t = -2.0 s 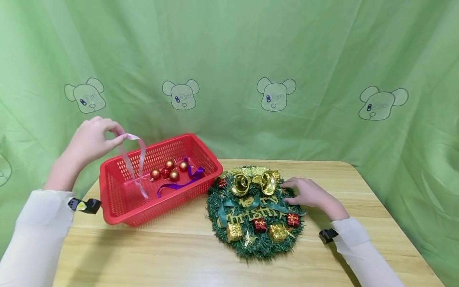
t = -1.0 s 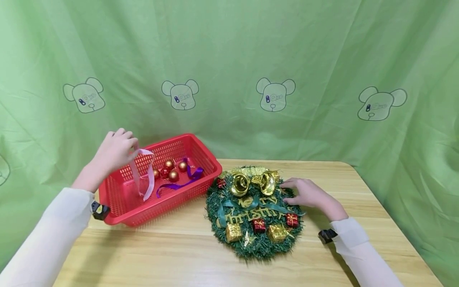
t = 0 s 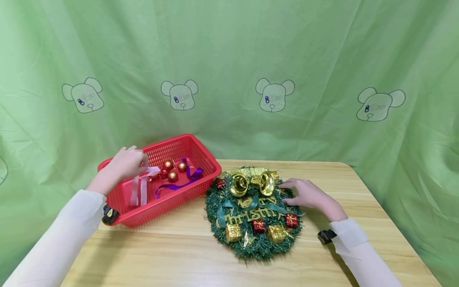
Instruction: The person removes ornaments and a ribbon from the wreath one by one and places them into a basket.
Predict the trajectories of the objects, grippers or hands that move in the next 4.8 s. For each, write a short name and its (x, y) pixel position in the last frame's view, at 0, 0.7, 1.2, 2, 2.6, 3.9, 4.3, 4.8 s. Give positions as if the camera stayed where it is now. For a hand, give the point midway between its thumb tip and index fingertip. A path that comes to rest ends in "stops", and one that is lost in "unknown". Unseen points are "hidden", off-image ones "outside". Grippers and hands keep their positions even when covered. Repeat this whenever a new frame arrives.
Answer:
left hand: (158, 169) (157, 174) (157, 178) (162, 175) (167, 161) (241, 177) (260, 189) (262, 205)

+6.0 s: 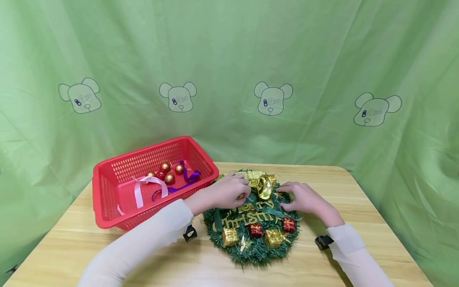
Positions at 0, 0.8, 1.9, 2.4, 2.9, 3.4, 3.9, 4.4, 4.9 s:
dark green ribbon: (251, 198) (242, 188) (233, 173) (230, 169) (241, 171) (252, 172) (244, 165) (238, 152) (238, 152)
left hand: (255, 198) (246, 184) (240, 170) (235, 167) (247, 170) (260, 170) (251, 163) (246, 151) (246, 152)

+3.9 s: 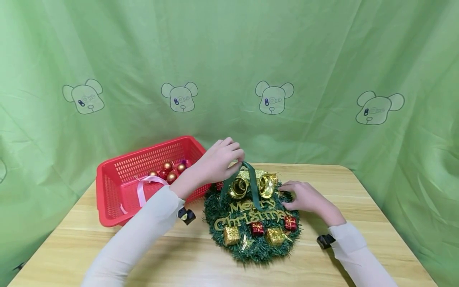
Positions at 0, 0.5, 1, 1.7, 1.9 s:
dark green ribbon: (245, 164) (239, 151) (240, 152) (234, 138) (229, 131)
left hand: (252, 162) (247, 150) (247, 151) (240, 137) (235, 131)

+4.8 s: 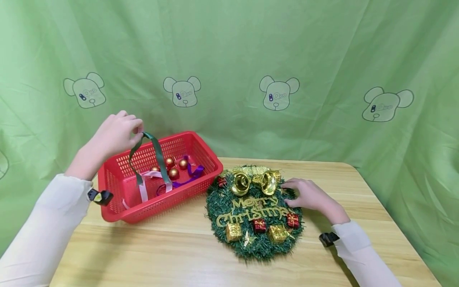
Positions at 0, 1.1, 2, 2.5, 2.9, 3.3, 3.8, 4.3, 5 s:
dark green ribbon: (147, 136) (146, 156) (151, 159) (150, 160) (149, 165) (148, 168) stops
left hand: (154, 135) (151, 154) (160, 157) (158, 159) (154, 165) (146, 169) (151, 170) (154, 171) (156, 172)

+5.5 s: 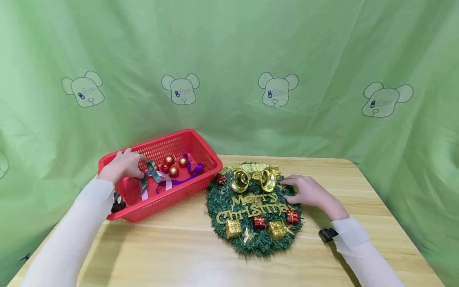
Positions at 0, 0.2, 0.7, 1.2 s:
dark green ribbon: (150, 167) (146, 177) stops
left hand: (158, 169) (158, 169) (158, 162) (164, 157)

